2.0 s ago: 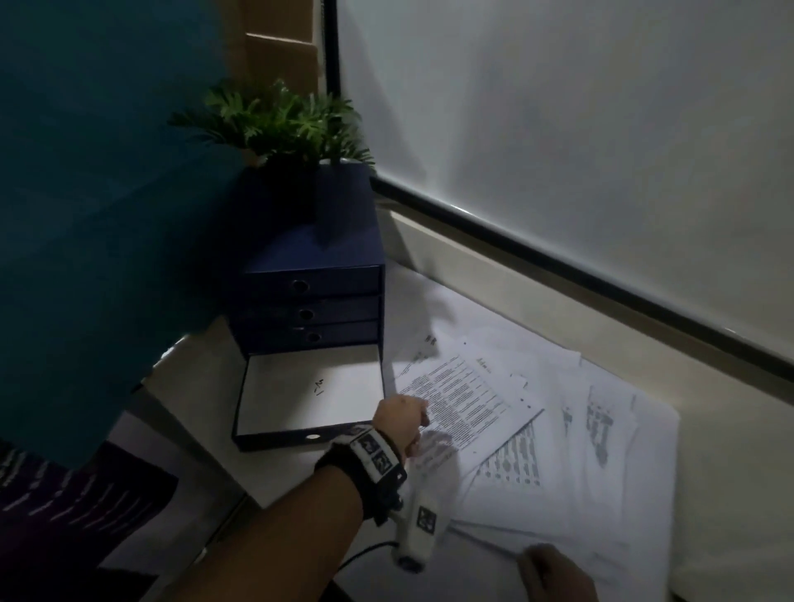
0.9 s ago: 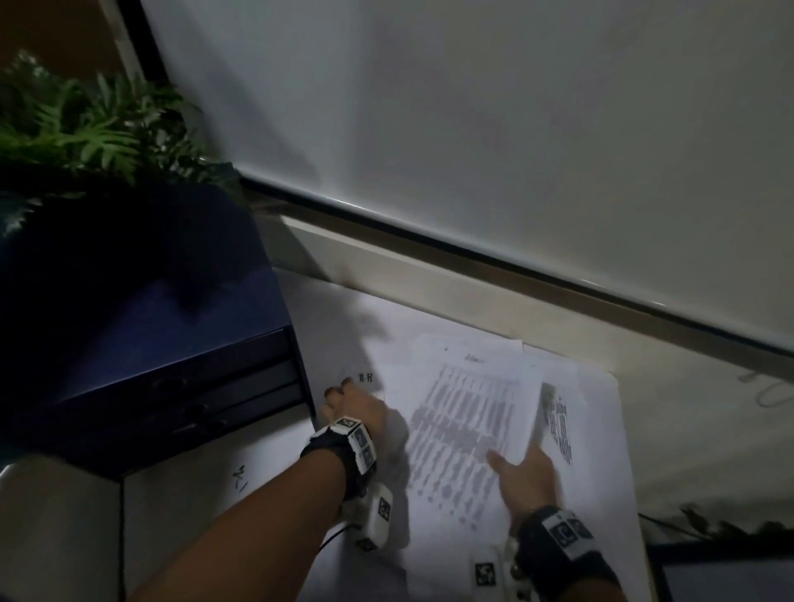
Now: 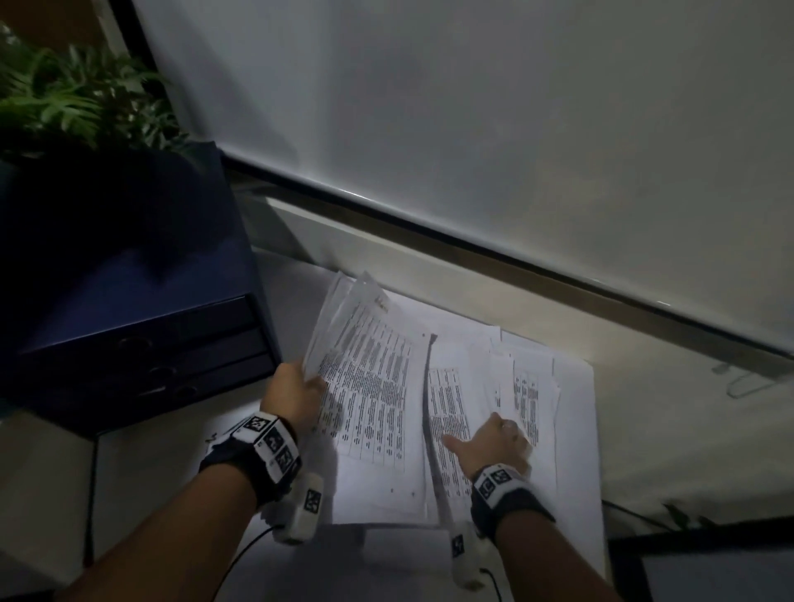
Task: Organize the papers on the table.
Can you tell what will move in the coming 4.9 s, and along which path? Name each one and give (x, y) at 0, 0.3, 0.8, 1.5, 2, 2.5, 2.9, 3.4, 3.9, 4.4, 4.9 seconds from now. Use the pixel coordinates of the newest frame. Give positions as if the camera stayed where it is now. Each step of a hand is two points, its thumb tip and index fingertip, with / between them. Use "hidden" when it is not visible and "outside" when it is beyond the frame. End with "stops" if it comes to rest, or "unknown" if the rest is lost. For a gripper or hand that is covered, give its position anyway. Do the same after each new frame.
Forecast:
stack of printed papers: (370, 397) (358, 402) (360, 411) (401, 402) (423, 344) (351, 365) (343, 371) (346, 385) (354, 407) (399, 423) (343, 392)
bunch of printed sheets: (459, 416) (441, 410) (486, 337) hidden hidden hidden hidden hidden hidden hidden hidden
bunch of printed sheets: hidden hidden hidden hidden hidden (451, 421) (443, 413) (465, 366) (449, 385) hidden hidden
left hand: (319, 378)/(321, 374) (309, 382)/(311, 374) (313, 397)/(309, 397) (362, 403)/(362, 398) (382, 364)/(378, 355) (307, 363)/(306, 372) (298, 369)/(294, 381) (308, 382)/(305, 383) (352, 424)/(350, 427) (352, 425)/(348, 406) (286, 396)/(290, 360)
right hand: (442, 434)/(498, 413) (430, 437)/(471, 413) (533, 332)/(538, 333) (440, 416)/(478, 390) (445, 367)/(459, 366) (433, 436)/(496, 416) (415, 446)/(459, 440) (499, 355)/(507, 357) (491, 372)/(498, 360) (449, 419)/(454, 406) (435, 429)/(494, 413)

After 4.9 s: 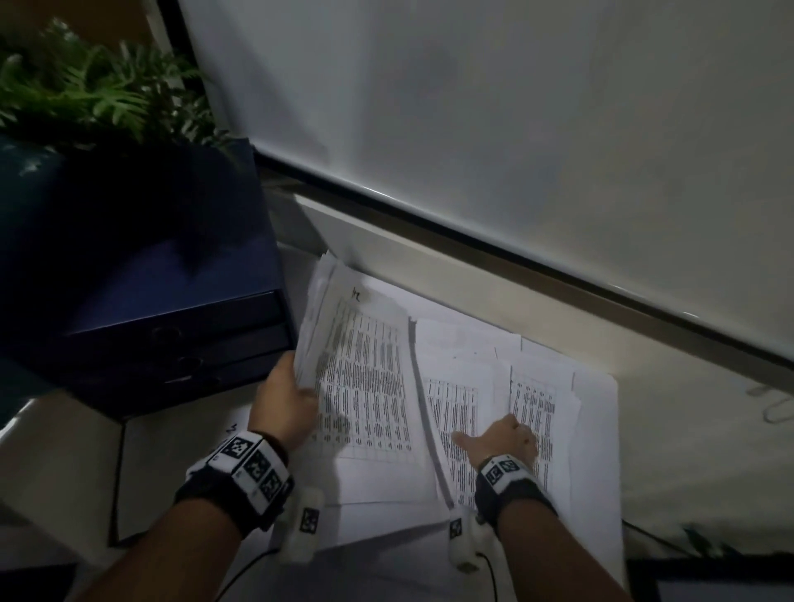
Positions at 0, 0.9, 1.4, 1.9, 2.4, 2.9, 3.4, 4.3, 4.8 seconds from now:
stack of printed papers: (362, 391) (412, 431) (435, 444) (443, 380) (437, 357) (364, 399) (353, 407) (359, 405) (379, 412)
bunch of printed sheets: (457, 422) (517, 327) hidden hidden hidden hidden hidden hidden hidden
bunch of printed sheets: hidden hidden hidden hidden hidden (460, 407) (458, 435) (471, 395) (494, 376)
left hand: (306, 392)/(312, 357) (366, 422)/(363, 406) (361, 429)/(359, 422) (387, 379)/(381, 352) (388, 359)/(377, 338) (312, 365)/(312, 370) (304, 371)/(304, 376) (311, 378)/(305, 377) (361, 402)/(357, 397)
right hand: (451, 435)/(512, 422) (583, 298)/(586, 300) (505, 430)/(508, 417) (479, 380)/(492, 360) (466, 367)/(482, 363) (432, 431)/(457, 413) (463, 442)/(507, 427) (495, 405)/(506, 401) (543, 385)/(548, 380)

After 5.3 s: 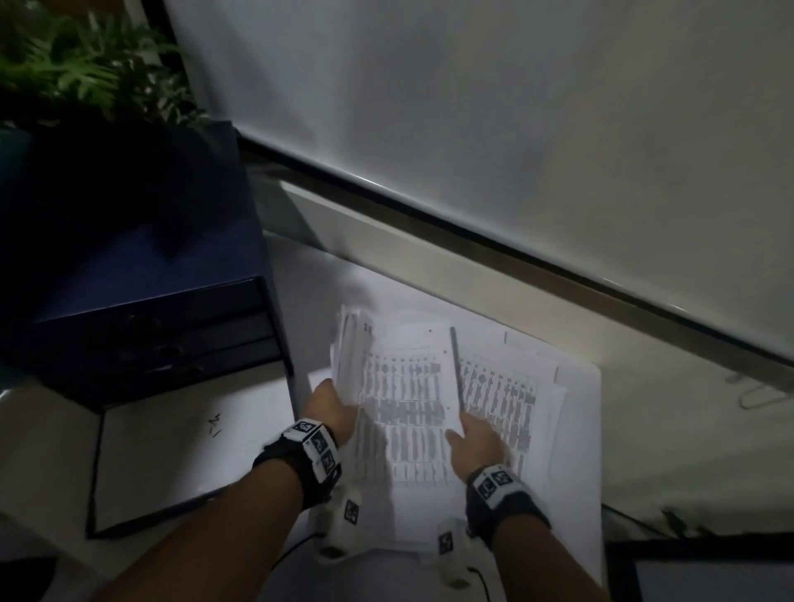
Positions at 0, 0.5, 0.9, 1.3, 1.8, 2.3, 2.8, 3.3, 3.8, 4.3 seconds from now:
stack of printed papers: (399, 422) (368, 390) (354, 390) (358, 396) (365, 390) (398, 426) (430, 352) (431, 355) (422, 321) (373, 381)
bunch of printed sheets: (502, 410) (493, 432) (460, 439) (454, 410) (457, 390) hidden hidden hidden hidden hidden
left hand: (356, 402)/(343, 391) (317, 370)/(314, 351) (303, 373)/(299, 353) (306, 380)/(297, 360) (354, 405)/(348, 400) (359, 410)/(343, 398) (372, 357)/(369, 331) (391, 354)/(386, 325) (357, 321)/(365, 331) (331, 360)/(328, 370)
right hand: (451, 427)/(452, 416) (479, 446)/(528, 441) (458, 443)/(484, 453) (537, 388)/(533, 388) (546, 366)/(549, 369) (449, 426)/(459, 399) (469, 355)/(487, 342) (465, 361)/(480, 350) (484, 383)/(495, 361) (444, 415)/(496, 420)

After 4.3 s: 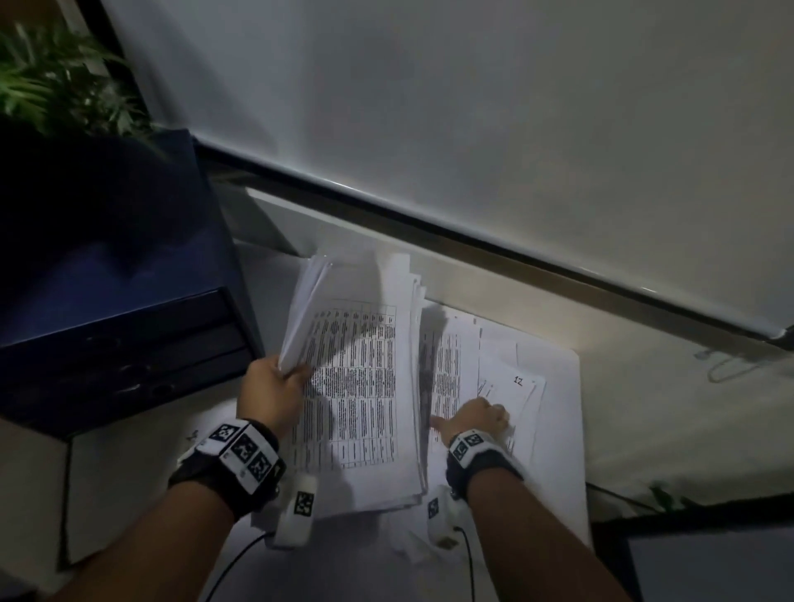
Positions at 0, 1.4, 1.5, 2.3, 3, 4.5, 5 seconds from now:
stack of printed papers: (351, 385) (347, 415) (399, 418) (404, 350) (359, 384) (397, 435) (334, 382)
bunch of printed sheets: (449, 379) (430, 416) hidden hidden hidden hidden hidden
left hand: (306, 366)/(304, 377) (332, 407)/(329, 415) (342, 402)/(332, 406) (357, 365)/(328, 324) (315, 382)/(310, 397) (352, 405)/(343, 424) (291, 376)/(288, 360)
right hand: (426, 413)/(479, 413) (463, 448)/(481, 425) (444, 443)/(453, 414) (434, 366)/(451, 347) (442, 436)/(504, 432) (436, 437)/(453, 428) (467, 443)/(522, 441)

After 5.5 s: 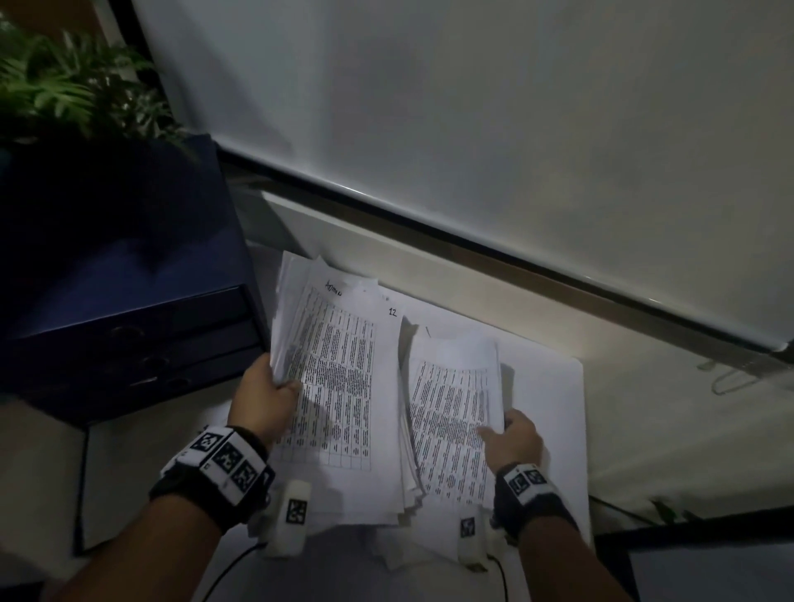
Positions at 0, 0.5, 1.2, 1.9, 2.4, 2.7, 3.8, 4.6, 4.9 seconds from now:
stack of printed papers: (335, 391) (346, 397) (345, 412) (343, 403) (362, 359) (371, 432) (391, 438) (415, 354) (408, 356)
bunch of printed sheets: (453, 428) (461, 423) (445, 358) (411, 412) (444, 368) (422, 431) hidden hidden hidden
left hand: (294, 379)/(293, 366) (303, 388)/(300, 374) (339, 432)/(332, 426) (338, 429)/(333, 423) (350, 414)/(342, 426) (334, 398)/(328, 416) (355, 403)/(328, 399) (363, 344)/(334, 303) (363, 350)/(351, 319)
right hand: (482, 427)/(492, 423) (524, 365)/(521, 364) (540, 343)/(539, 335) (484, 419)/(489, 388) (514, 382)/(519, 360) (492, 451)/(495, 421) (436, 413)/(443, 393) (450, 373)/(467, 350) (450, 359)/(470, 363)

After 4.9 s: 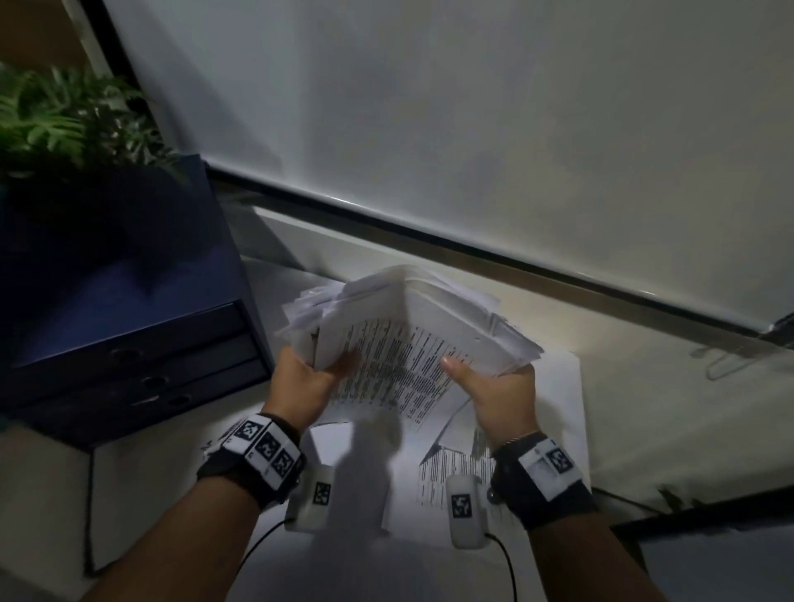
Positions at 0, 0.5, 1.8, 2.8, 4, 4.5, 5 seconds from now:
stack of printed papers: (403, 360) (426, 340) (343, 384) (350, 408) (409, 315) (405, 346) (414, 356)
printed sheets marked Admin: (437, 484) (437, 484) (468, 415) (448, 419) hidden hidden hidden
left hand: (359, 357)/(346, 327) (367, 344)/(365, 339) (308, 382)/(296, 396) (357, 436)/(350, 440) (352, 333)/(333, 303) (364, 338)/(351, 324) (369, 349)/(340, 313)
right hand: (444, 360)/(463, 363) (470, 363)/(486, 341) (468, 443)/(499, 443) (491, 405)/(498, 400) (442, 346)/(454, 332) (455, 325)/(469, 315) (495, 309)/(487, 299)

